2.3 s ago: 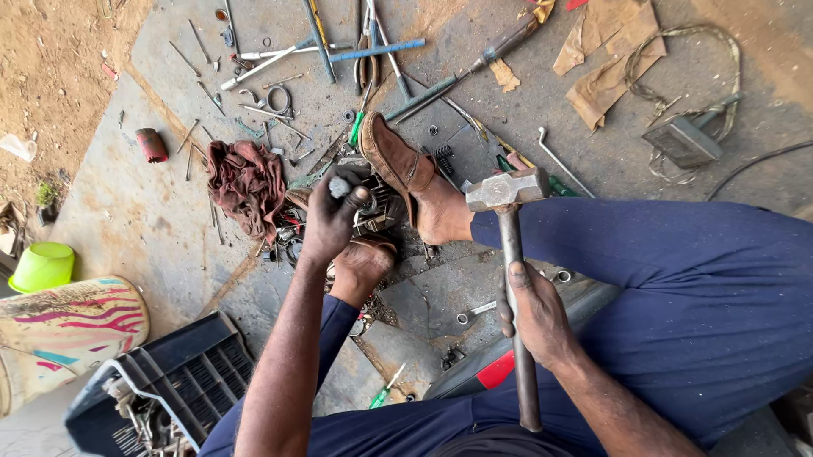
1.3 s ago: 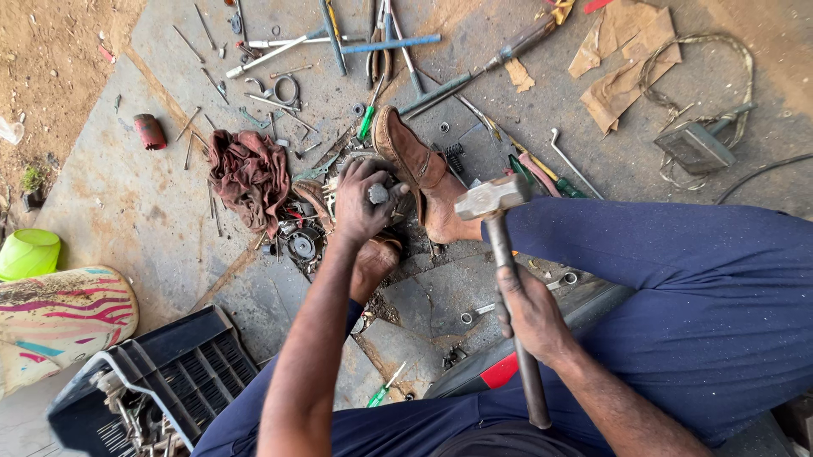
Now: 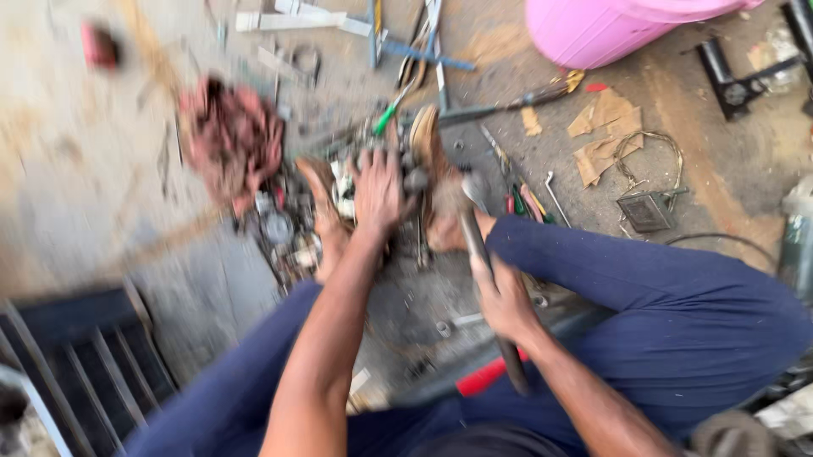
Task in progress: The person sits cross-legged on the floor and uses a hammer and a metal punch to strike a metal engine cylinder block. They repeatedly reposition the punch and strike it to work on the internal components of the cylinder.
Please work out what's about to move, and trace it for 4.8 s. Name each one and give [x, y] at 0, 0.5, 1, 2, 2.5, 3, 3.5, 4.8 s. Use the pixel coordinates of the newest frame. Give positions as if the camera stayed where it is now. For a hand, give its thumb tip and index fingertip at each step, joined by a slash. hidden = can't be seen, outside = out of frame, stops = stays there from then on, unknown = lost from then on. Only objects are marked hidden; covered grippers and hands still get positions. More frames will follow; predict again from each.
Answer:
steel hammer with metal handle: [486, 273] [571, 270] [711, 250] [649, 300] [499, 272] [517, 280] [503, 288] [492, 308]
dark metal punch: [412, 182] [435, 185] [430, 187] [425, 198] [419, 200] [442, 294] [436, 307] [424, 292]
finned metal engine cylinder head: [363, 184] [363, 184] [363, 184] [363, 184] [363, 184] [363, 184] [363, 184] [373, 255]
left hand: [425, 197]/[407, 155] [430, 198]/[410, 160] [430, 201]/[411, 163] [420, 210]/[408, 178] [416, 209]/[400, 179] [445, 294]/[440, 271] [421, 309]/[423, 297] [344, 271]/[358, 237]
right hand: [491, 254]/[488, 271] [493, 254]/[492, 265] [510, 238]/[504, 256] [451, 206]/[452, 224] [500, 269]/[491, 290] [520, 273]/[504, 297] [504, 282]/[494, 307] [487, 290]/[482, 320]

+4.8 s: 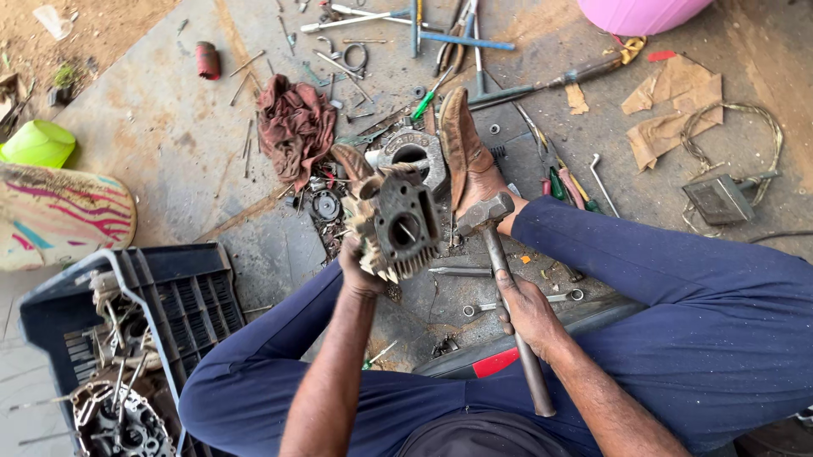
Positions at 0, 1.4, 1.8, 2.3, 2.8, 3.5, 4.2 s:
steel hammer with metal handle: [508, 289] [499, 298] [504, 299] [498, 307] [493, 310] [486, 312] [480, 314]
finned metal engine cylinder head: [394, 225] [380, 174] [352, 150] [356, 153] [397, 162] [409, 164] [413, 172]
left hand: [361, 234]/[384, 208] [377, 202]/[342, 152] [353, 181]/[320, 140] [355, 180]/[322, 144] [390, 188]/[374, 129] [396, 189]/[393, 131] [390, 193]/[402, 139]
right hand: [501, 270]/[499, 301] [488, 280]/[493, 306] [488, 280]/[490, 303] [474, 304]/[481, 312] [471, 306]/[481, 316] [465, 309]/[480, 316] [462, 312]/[481, 315]

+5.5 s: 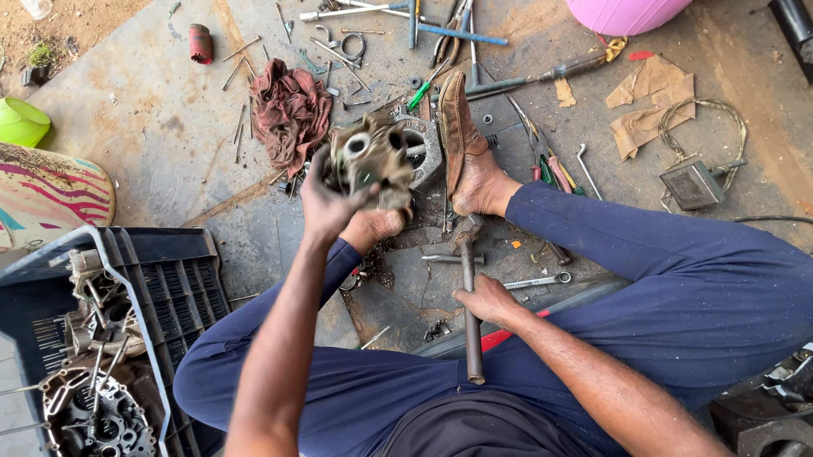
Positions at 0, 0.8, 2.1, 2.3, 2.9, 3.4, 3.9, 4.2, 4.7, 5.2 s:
steel hammer with metal handle: [470, 294] [464, 293] [466, 296] [467, 296] [469, 297] [483, 295] [492, 295] [492, 286] [436, 185] [394, 159]
finned metal engine cylinder head: [372, 159] [401, 133] [402, 180] [400, 184] [392, 205] [410, 202] [394, 171] [390, 170] [391, 161] [394, 156]
left hand: [379, 189]/[334, 150] [416, 145]/[362, 126] [405, 214]/[371, 177] [407, 212]/[367, 182] [365, 220]/[384, 197] [374, 209]/[417, 200] [380, 205]/[380, 193] [409, 192]/[352, 174] [410, 192]/[359, 158] [415, 193]/[368, 156]
right hand: [456, 295]/[475, 299] [452, 294]/[470, 298] [453, 298]/[474, 306] [452, 296]/[473, 303] [454, 299]/[475, 304] [468, 289]/[476, 285] [480, 287]/[486, 290] [474, 278]/[480, 284] [427, 203]/[439, 174] [395, 179]/[383, 127]

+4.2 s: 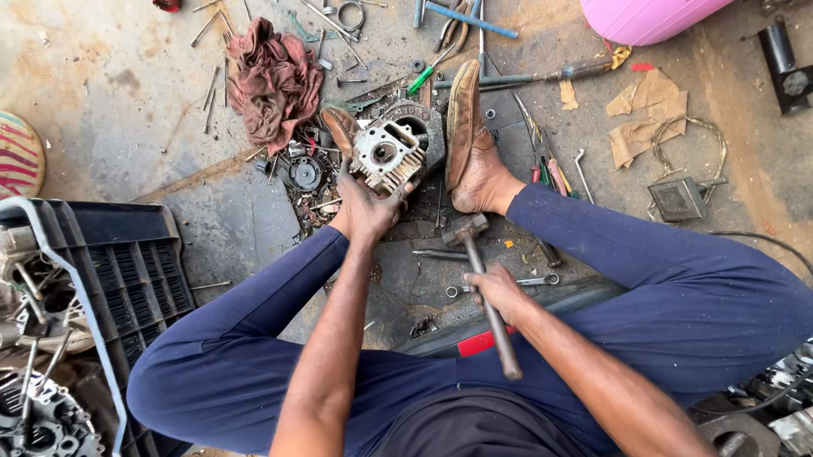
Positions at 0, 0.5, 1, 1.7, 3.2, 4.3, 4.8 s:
steel hammer with metal handle: [484, 286] [468, 189] [421, 154] [396, 154] [496, 288] [495, 297] [494, 300]
finned metal engine cylinder head: [387, 157] [394, 148] [403, 143] [415, 146] [361, 118] [408, 131] [407, 140]
left hand: [408, 184]/[344, 158] [410, 184]/[355, 142] [417, 186]/[365, 140] [424, 184]/[374, 136] [385, 149]/[373, 83] [424, 172]/[385, 90] [388, 170]/[389, 99]
right hand: [466, 277]/[471, 283] [460, 208]/[469, 176] [418, 177]/[412, 116] [405, 181]/[389, 120] [479, 278]/[491, 242] [480, 286]/[491, 252] [476, 289]/[483, 253]

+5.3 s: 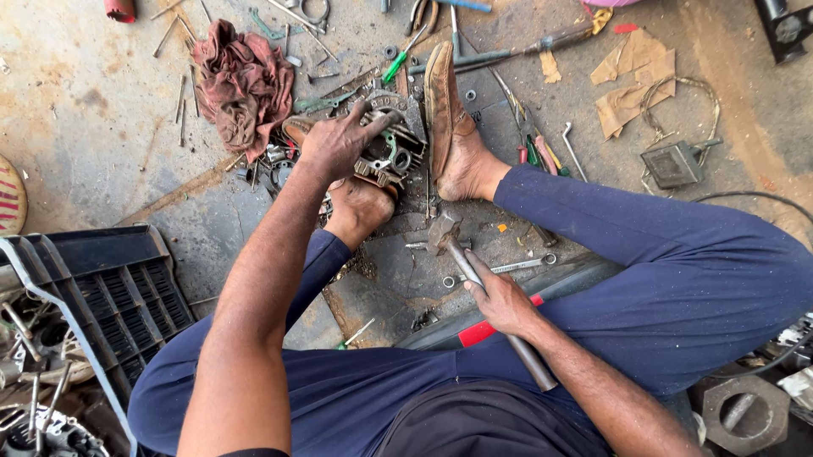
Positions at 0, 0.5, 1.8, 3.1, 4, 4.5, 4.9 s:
steel hammer with metal handle: [485, 289] [480, 290] [471, 296] [456, 304] [453, 316] [455, 314] [448, 312]
finned metal engine cylinder head: [385, 152] [383, 137] [386, 145] [376, 130] stops
left hand: [352, 149]/[397, 111] [348, 152]/[381, 92] [355, 163]/[389, 102] [436, 219]/[437, 204] [431, 238]/[446, 218] [434, 232]/[442, 217] [402, 208]/[408, 195]
right hand: [466, 285]/[470, 249] [460, 288]/[461, 250] [451, 291]/[454, 254] [463, 312]/[449, 269] [454, 319]/[438, 278] [451, 318]/[434, 285] [451, 324]/[429, 285]

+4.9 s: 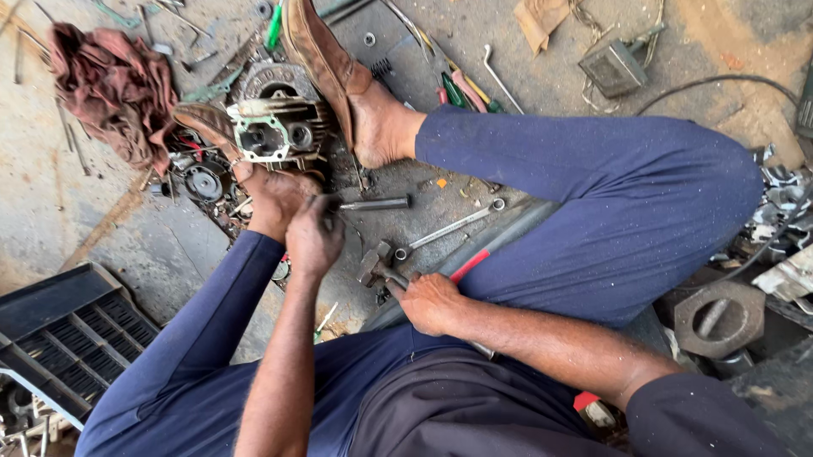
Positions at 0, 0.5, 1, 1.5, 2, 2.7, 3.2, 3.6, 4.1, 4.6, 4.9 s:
steel hammer with metal handle: [417, 297] [418, 303] [413, 304] [426, 310] [426, 308] [416, 296] [417, 289] [417, 289] [423, 295] [415, 288] [436, 289]
left hand: [335, 213]/[337, 198] [226, 191]/[221, 174] [248, 160]/[267, 145] [243, 162]/[270, 139] [245, 168]/[275, 147] [240, 250]/[241, 243] [269, 180]/[264, 185] [289, 178]/[281, 182] [281, 178]/[277, 181] [277, 190]/[274, 191] [261, 234]/[256, 233]
right hand: [421, 309]/[392, 275] [396, 319]/[382, 271] [393, 317]/[386, 278] [401, 319]/[394, 285] [402, 321]/[401, 289] [413, 319]/[420, 303] [412, 309]/[421, 299] [416, 302]/[415, 287] [420, 300]/[421, 283] [409, 294]/[412, 277] [416, 294]/[413, 273]

